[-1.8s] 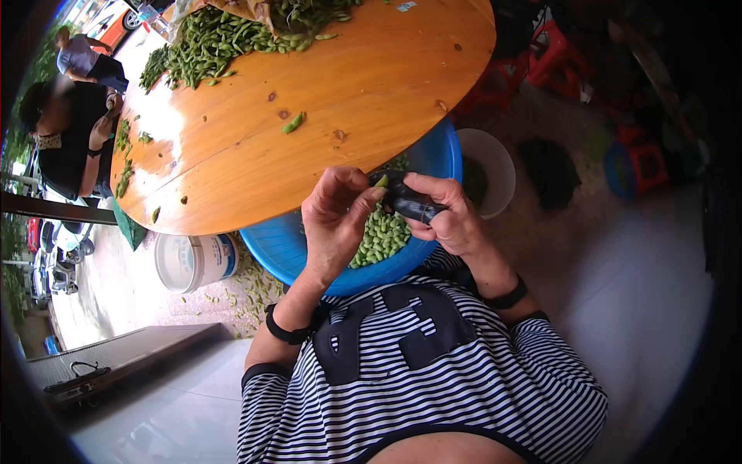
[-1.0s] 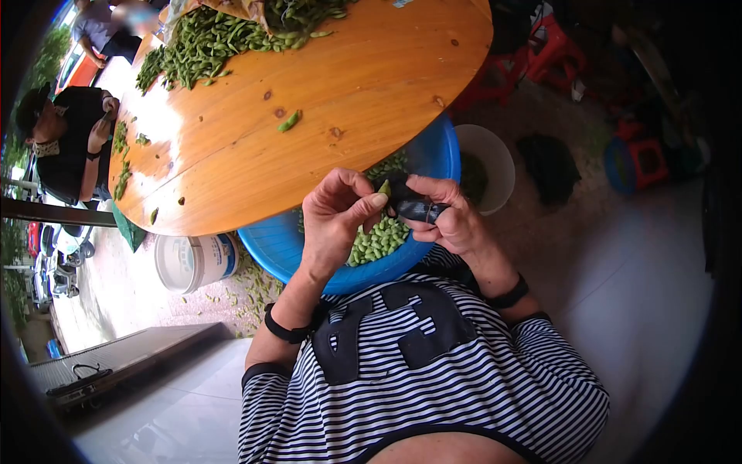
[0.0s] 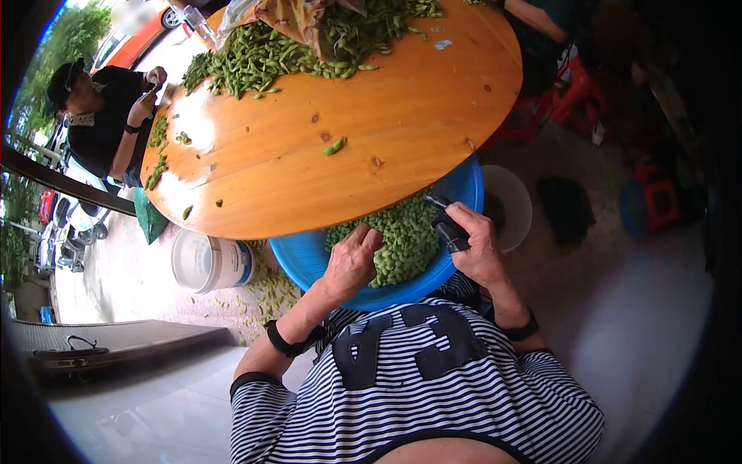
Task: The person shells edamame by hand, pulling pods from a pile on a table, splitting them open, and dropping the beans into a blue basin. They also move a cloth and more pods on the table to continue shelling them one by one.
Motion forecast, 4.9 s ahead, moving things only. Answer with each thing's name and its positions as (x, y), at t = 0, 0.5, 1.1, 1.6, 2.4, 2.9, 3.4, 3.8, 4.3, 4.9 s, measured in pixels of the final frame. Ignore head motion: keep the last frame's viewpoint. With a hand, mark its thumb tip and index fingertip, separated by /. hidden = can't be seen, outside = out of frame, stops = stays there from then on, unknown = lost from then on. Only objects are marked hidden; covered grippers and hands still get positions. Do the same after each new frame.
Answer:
green edamame pod: (335, 146) (335, 146) (343, 144) (410, 193) (408, 206) (407, 214) (402, 213) (469, 188) hidden hidden
left hand: (366, 253)/(378, 243) (410, 232)/(405, 218) (335, 148)/(336, 145) (404, 204)/(402, 198) (416, 216)/(407, 215) (401, 208)/(405, 223) (402, 222)/(411, 211) (406, 262)/(418, 260) (320, 159)/(335, 157) (279, 45)/(279, 46)
right hand: (449, 231)/(443, 216) (425, 224)/(424, 209) (511, 193)/(512, 179) (446, 225)/(420, 211) (442, 236)/(419, 215) (438, 244)/(421, 226) (430, 239)/(420, 212) (488, 214)/(482, 190) (551, 113)/(533, 93) (446, 33)/(441, 32)

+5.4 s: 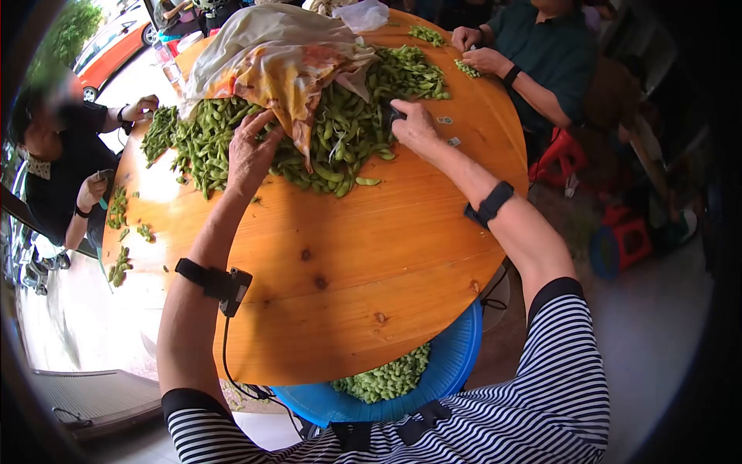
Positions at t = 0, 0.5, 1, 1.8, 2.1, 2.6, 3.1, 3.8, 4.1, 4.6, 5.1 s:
white and orange cloth: (278, 64) (280, 45) stops
heap of green edamame pods: (325, 142) (325, 142) (325, 142) (322, 144) (316, 135) (325, 143) (322, 156) (341, 210) (334, 202) (337, 211) (332, 200)
left hand: (279, 129)/(276, 111) (297, 54)/(290, 26) (251, 61)/(254, 56) (327, 116)/(326, 91) (343, 179)/(348, 150) (300, 135)/(295, 109) (272, 117)/(271, 98) (323, 200)/(332, 173) (263, 113)/(263, 93) (313, 157)/(319, 141) (290, 146)/(280, 117)
right hand: (397, 123)/(390, 106) (372, 120)/(354, 95) (365, 84)/(362, 76) (398, 87)/(395, 69) (380, 100)/(375, 92) (363, 141)/(359, 130) (354, 114)/(348, 105) (381, 171)/(353, 161) (346, 97)/(333, 79) (354, 139)/(336, 123) (358, 142)/(346, 127)

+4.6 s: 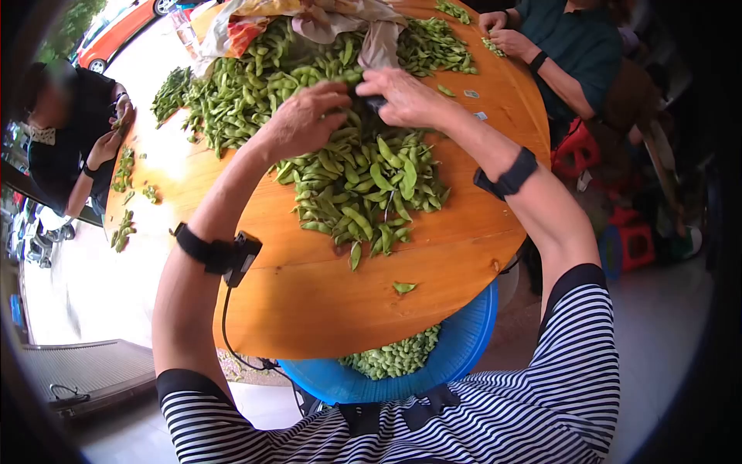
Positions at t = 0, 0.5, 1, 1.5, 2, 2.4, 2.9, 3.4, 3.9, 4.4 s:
white and orange cloth: (296, 21) (296, 21) (296, 21) (306, 15) (304, 37) (307, 64) stops
heap of green edamame pods: (359, 174) (353, 163) (350, 211) (347, 204) (349, 210) (354, 220) (351, 227) stops
left hand: (338, 116)/(345, 100) (313, 104)/(304, 75) (292, 163)/(310, 121) (307, 25)/(313, 19) (313, 86)/(328, 67) (324, 172)/(329, 153) (340, 292)/(350, 287) (420, 259)/(407, 254) (427, 348)/(425, 328) (418, 353)/(419, 347)
right hand: (381, 101)/(363, 83) (384, 106)/(371, 90) (410, 151)/(375, 133) (452, 163)/(424, 146) (442, 162)/(419, 145) (417, 176)/(394, 154) (476, 221)/(459, 189) (506, 330)/(496, 319) (454, 362)/(442, 339) (453, 369)/(440, 347)

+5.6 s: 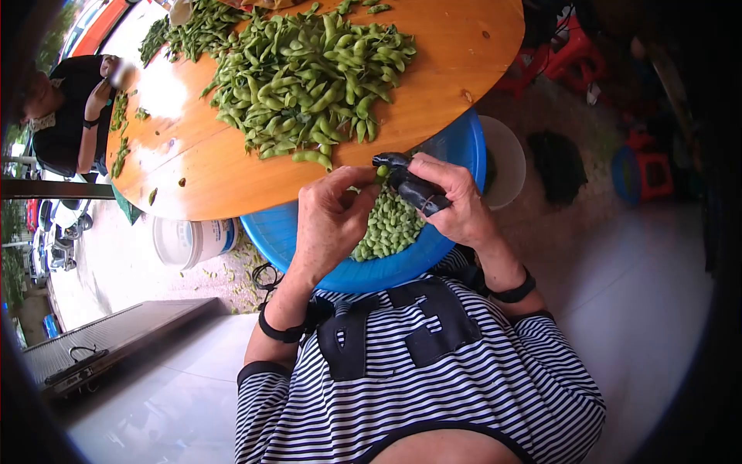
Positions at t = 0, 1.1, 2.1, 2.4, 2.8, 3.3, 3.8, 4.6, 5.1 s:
green edamame pod: (381, 172) (375, 186) (386, 209) (382, 203) (381, 206) (392, 205) (393, 208) (399, 204) hidden
left hand: (371, 190)/(373, 182) (373, 190)/(380, 201) (385, 213)/(391, 204) (384, 208)/(388, 204) (391, 217)/(396, 215) (388, 213)/(396, 214) (394, 216)/(402, 220) (386, 216)/(403, 208) (299, 167)/(304, 150)
right hand: (416, 193)/(397, 170) (425, 218)/(393, 190) (409, 214)/(403, 194) (407, 210)/(401, 187) (414, 210)/(407, 191) (436, 206)/(402, 172) (418, 205)/(419, 190) (443, 201)/(410, 168) (545, 161)/(542, 138)

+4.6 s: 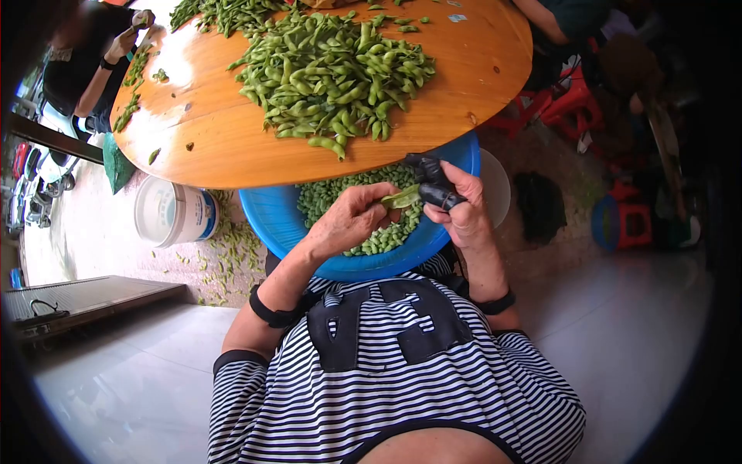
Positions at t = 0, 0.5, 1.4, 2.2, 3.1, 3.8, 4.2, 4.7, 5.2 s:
green edamame pod: (328, 145) (330, 144) (384, 162) (379, 180) (376, 167) (382, 163) (389, 170) (506, 160) hidden
left hand: (387, 209)/(404, 204) (317, 149)/(325, 133) (367, 171)/(363, 172) (361, 185)/(369, 183) (373, 168)/(393, 163) (380, 167)/(397, 171) (382, 169)/(396, 172) (357, 177)/(355, 170) (316, 146)/(311, 141)
right hand: (443, 199)/(418, 167) (533, 181)/(532, 161) (418, 187)/(393, 179) (436, 196)/(401, 182) (396, 213)/(395, 182) (413, 189)/(401, 178) (431, 195)/(411, 182) (524, 192)/(528, 166) (486, 179)/(486, 157)

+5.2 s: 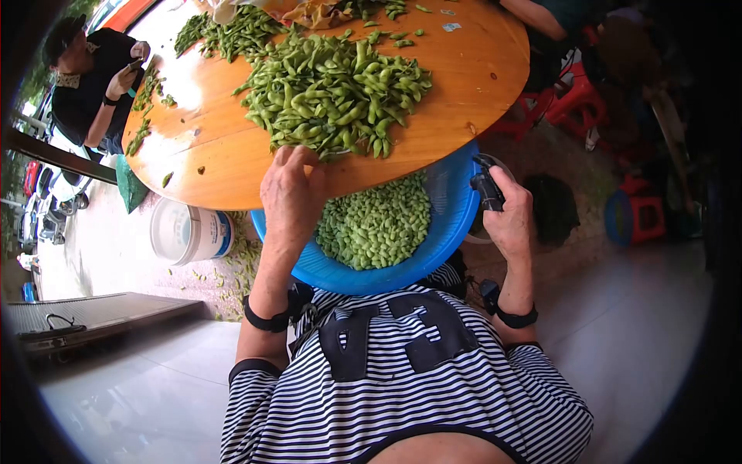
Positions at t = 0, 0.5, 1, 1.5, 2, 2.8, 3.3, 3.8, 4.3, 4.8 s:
green edamame pod: hidden (385, 185) (392, 198) (395, 205) (393, 213) hidden hidden hidden hidden hidden
green edamame pod: hidden hidden (341, 179) (341, 179) (341, 179) (340, 181) (388, 192) (396, 196) (389, 200) (386, 204)
left hand: (320, 167)/(314, 162) (380, 196)/(385, 188) (385, 204)/(384, 205) (399, 207)/(390, 209) (383, 205)/(398, 203) (326, 180)/(326, 169) (384, 204)/(378, 197) (391, 210)/(381, 205) (388, 209)/(383, 183) (380, 203)/(393, 187)
right hand: (487, 188)/(485, 167) (421, 218)/(403, 193) (423, 226)/(401, 202) (423, 225)/(411, 199) (416, 229)/(410, 206) (522, 189)/(527, 168) (426, 232)/(402, 214) (426, 221)/(407, 211) (419, 232)/(402, 210) (410, 228)/(401, 210)

